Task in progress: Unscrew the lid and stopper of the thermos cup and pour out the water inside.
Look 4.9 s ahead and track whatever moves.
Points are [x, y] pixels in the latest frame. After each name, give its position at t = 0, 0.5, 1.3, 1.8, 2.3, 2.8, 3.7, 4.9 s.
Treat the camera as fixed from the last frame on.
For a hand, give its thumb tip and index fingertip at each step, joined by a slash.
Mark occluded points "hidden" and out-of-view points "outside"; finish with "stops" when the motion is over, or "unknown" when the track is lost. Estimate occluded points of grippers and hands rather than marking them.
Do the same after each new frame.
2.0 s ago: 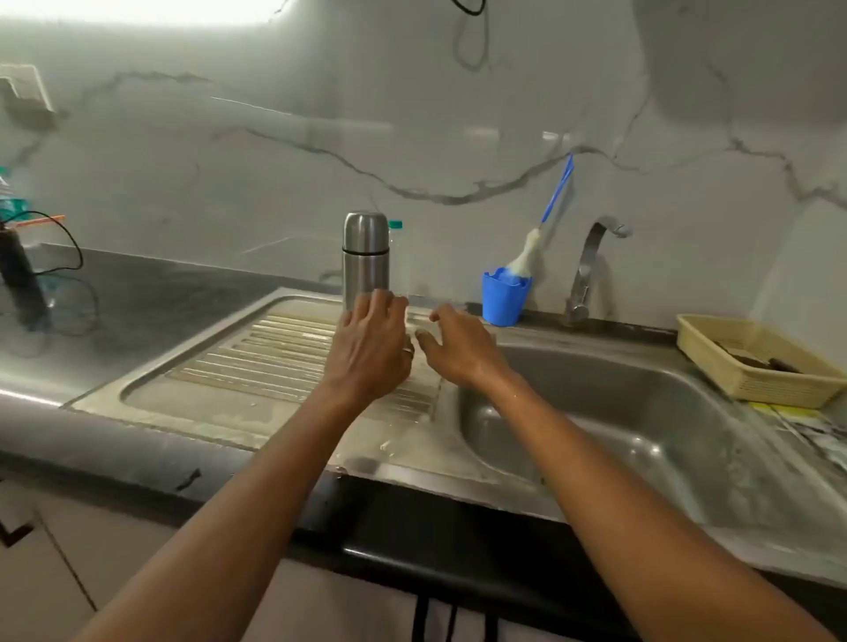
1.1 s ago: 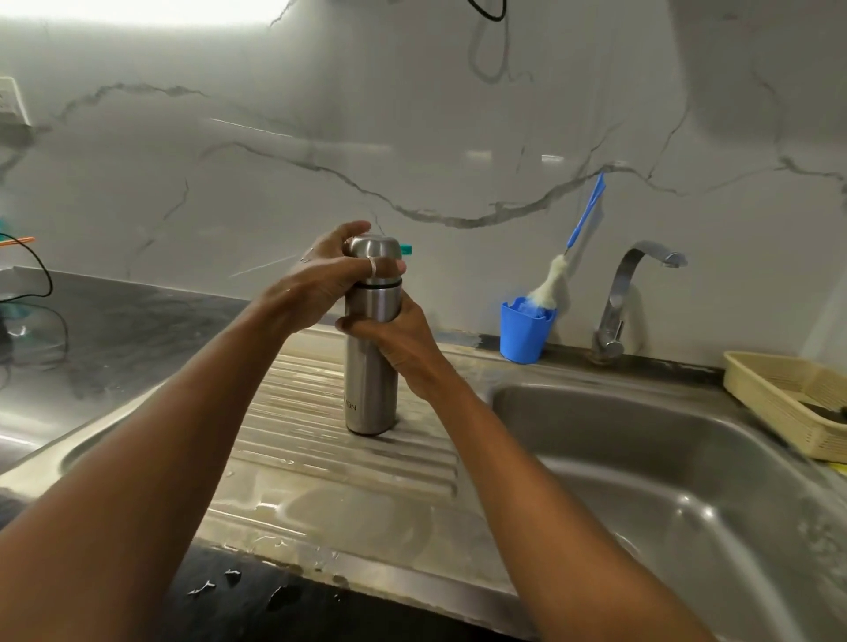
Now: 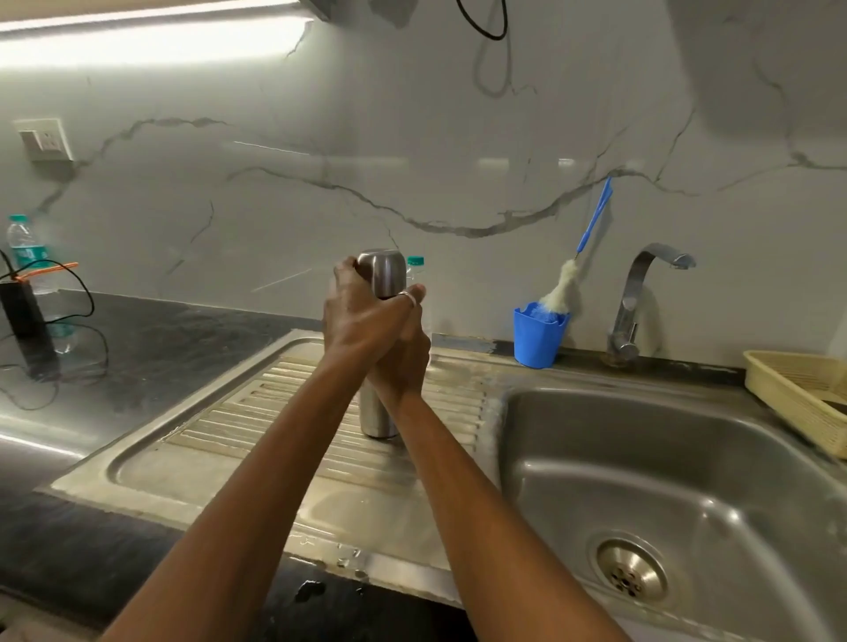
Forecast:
steel cup-shaped thermos lid: [383, 273] [381, 273] [379, 272] [380, 273] [380, 272] [382, 271] [311, 348] [336, 405]
left hand: [418, 284]/[365, 259] [384, 290]/[390, 262] [286, 233]/[353, 268] [387, 276]/[370, 252] [390, 274]/[368, 255] [385, 283]/[371, 252] [315, 355]/[302, 327] [337, 420]/[331, 367]
right hand: [365, 319]/[383, 310] [343, 330]/[387, 308] stops

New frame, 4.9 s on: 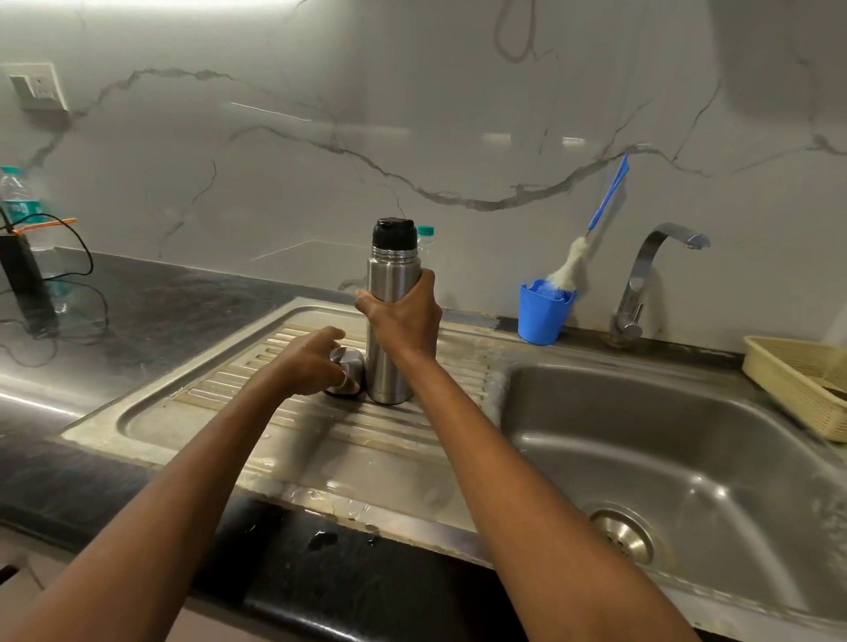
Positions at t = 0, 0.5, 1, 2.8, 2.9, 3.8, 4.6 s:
left hand: [344, 386]/[338, 334] [383, 221]/[368, 210] [418, 240]/[410, 223] [429, 240]/[375, 219] [418, 247]/[382, 219] [394, 242]/[387, 210] [406, 242]/[387, 220]

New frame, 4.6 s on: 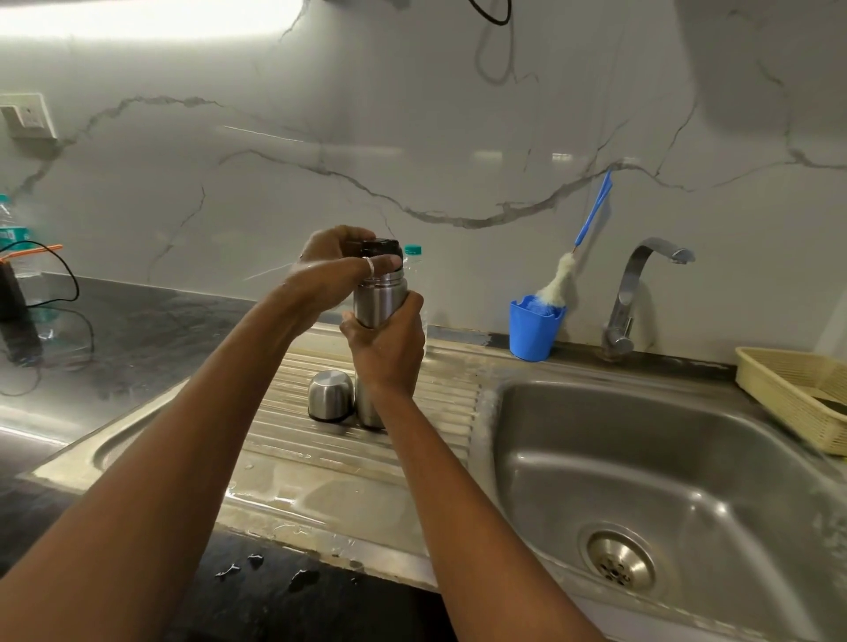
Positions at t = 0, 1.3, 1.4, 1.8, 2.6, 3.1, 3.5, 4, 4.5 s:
stainless steel thermos body: [377, 348] [378, 346] [378, 344] [394, 337] [496, 348] [503, 348] [591, 364] [726, 472] [743, 487]
black thermos stopper: [381, 253] [377, 233] [375, 229] [337, 227] [389, 388] [383, 394] stops
left hand: [389, 263]/[372, 241] [395, 238]/[372, 220] [395, 232]/[370, 216] [353, 217]/[325, 213] [402, 397]/[381, 382] [406, 398]/[372, 378] [479, 370]/[460, 340] [562, 446]/[555, 427] [550, 457]/[553, 444]
right hand: [342, 314]/[396, 290] [340, 315]/[394, 290] [340, 315]/[394, 290] [355, 308]/[405, 290] [464, 315]/[508, 303] [469, 313]/[514, 300] [546, 337]/[590, 312] [669, 486]/[675, 438] [697, 504]/[673, 458]

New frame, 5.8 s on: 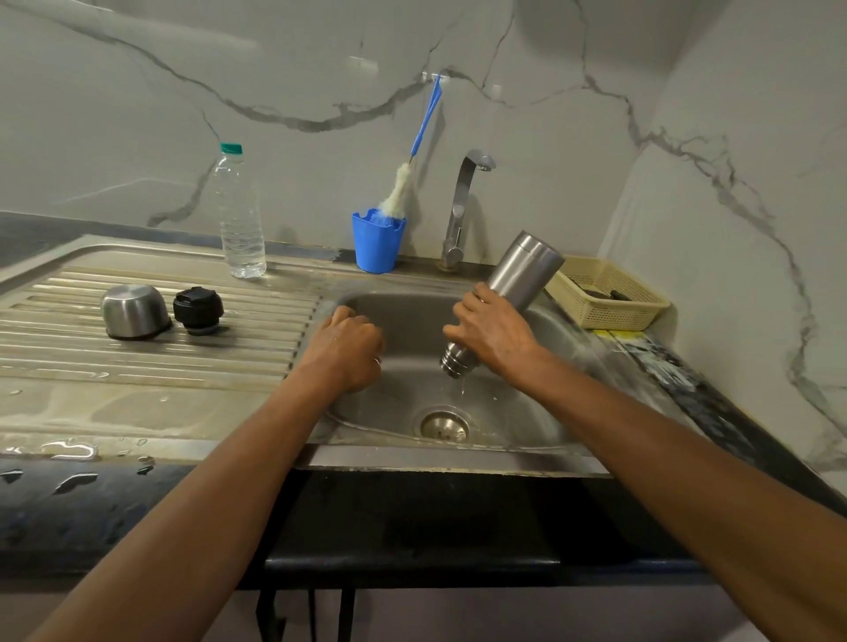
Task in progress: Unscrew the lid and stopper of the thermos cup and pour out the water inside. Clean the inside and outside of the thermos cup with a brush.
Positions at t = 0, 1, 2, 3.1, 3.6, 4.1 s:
stainless steel thermos body: [502, 303] [419, 284] [385, 305] [384, 307] [384, 311] [385, 315]
blue and white bottle brush: [406, 167] [406, 167] [405, 163] [430, 118] [495, 82] [542, 106]
left hand: [374, 355]/[381, 345] [438, 314]/[410, 272] [411, 315]/[372, 294] [410, 315]/[369, 298] [405, 322]/[369, 297] [402, 333]/[375, 305]
right hand: [484, 344]/[460, 325] [398, 289]/[402, 262] [388, 188]/[402, 187] [416, 144]/[416, 154] [461, 114]/[463, 133] [498, 145]/[502, 165]

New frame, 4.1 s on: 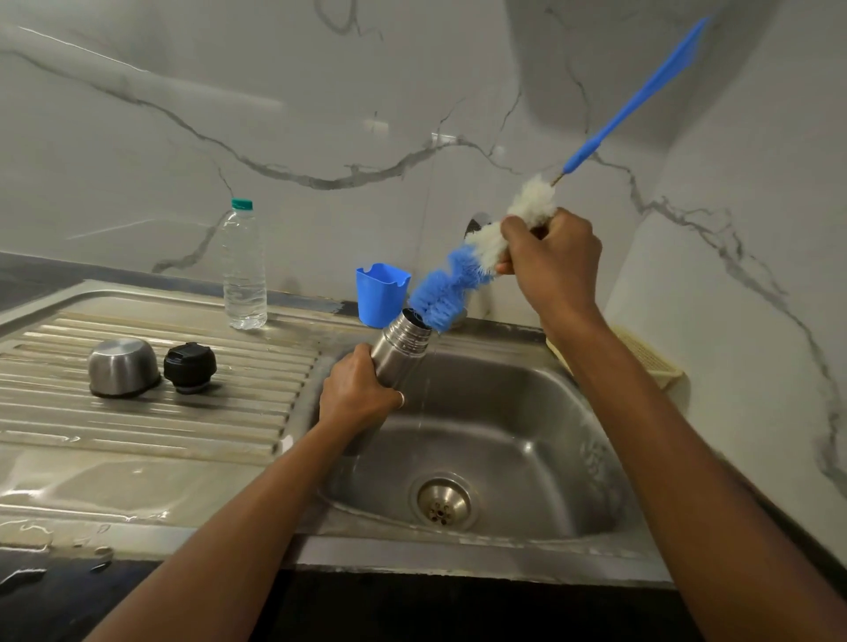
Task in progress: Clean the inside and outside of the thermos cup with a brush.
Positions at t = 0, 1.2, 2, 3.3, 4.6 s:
stainless steel thermos body: [385, 377] [402, 386] [398, 407] [409, 407] [398, 337]
blue and white bottle brush: [552, 184] [495, 270] [494, 313] [458, 343] [490, 384]
left hand: [402, 397]/[376, 366] [420, 413]/[401, 369] [411, 435]/[394, 393] [425, 431]/[404, 385] [393, 376]/[338, 324]
right hand: [507, 218]/[511, 236] [458, 303]/[461, 312] [517, 283]/[504, 297] [482, 300]/[477, 283] [498, 391]/[506, 404]

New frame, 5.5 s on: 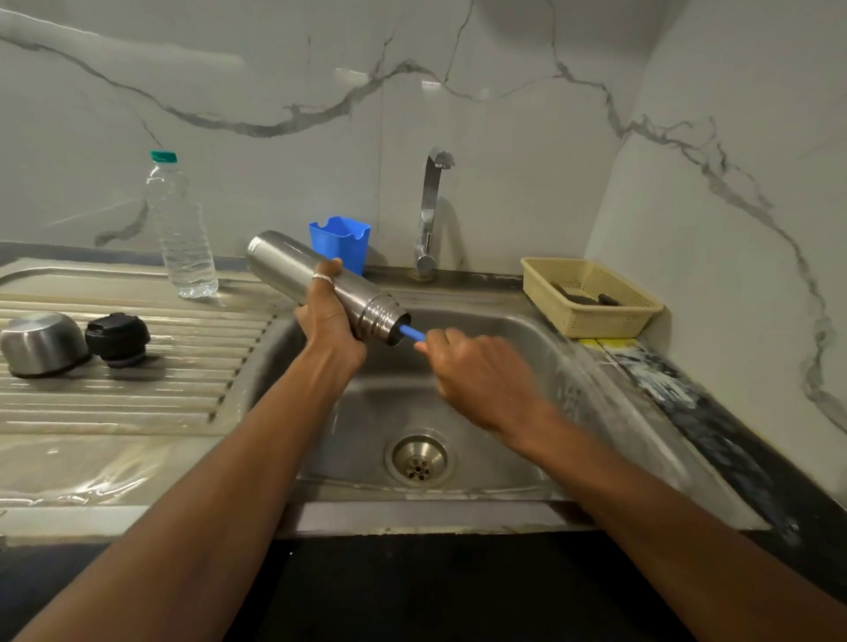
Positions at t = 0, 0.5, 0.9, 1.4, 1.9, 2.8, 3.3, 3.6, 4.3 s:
stainless steel thermos body: [327, 285] [331, 282] [332, 279] [324, 282] [318, 287] [310, 285] [342, 278] [308, 287] [292, 285]
blue and white bottle brush: [409, 332] [414, 330] [404, 349] [403, 344] [404, 328] [406, 328] [415, 335] stops
left hand: [347, 261]/[340, 277] [351, 256]/[346, 276] [347, 256]/[346, 271] [339, 261]/[332, 278] [332, 263]/[335, 277] [324, 259]/[328, 275] [354, 255]/[355, 271] [324, 261]/[324, 281] [302, 259]/[293, 291]
right hand: [428, 345]/[448, 359] [419, 348]/[440, 346] [415, 339]/[407, 373] [410, 343]/[416, 364] [417, 332]/[436, 347] [430, 326]/[454, 348] [416, 338]/[435, 353] [428, 338]/[451, 361] [439, 335]/[464, 361]

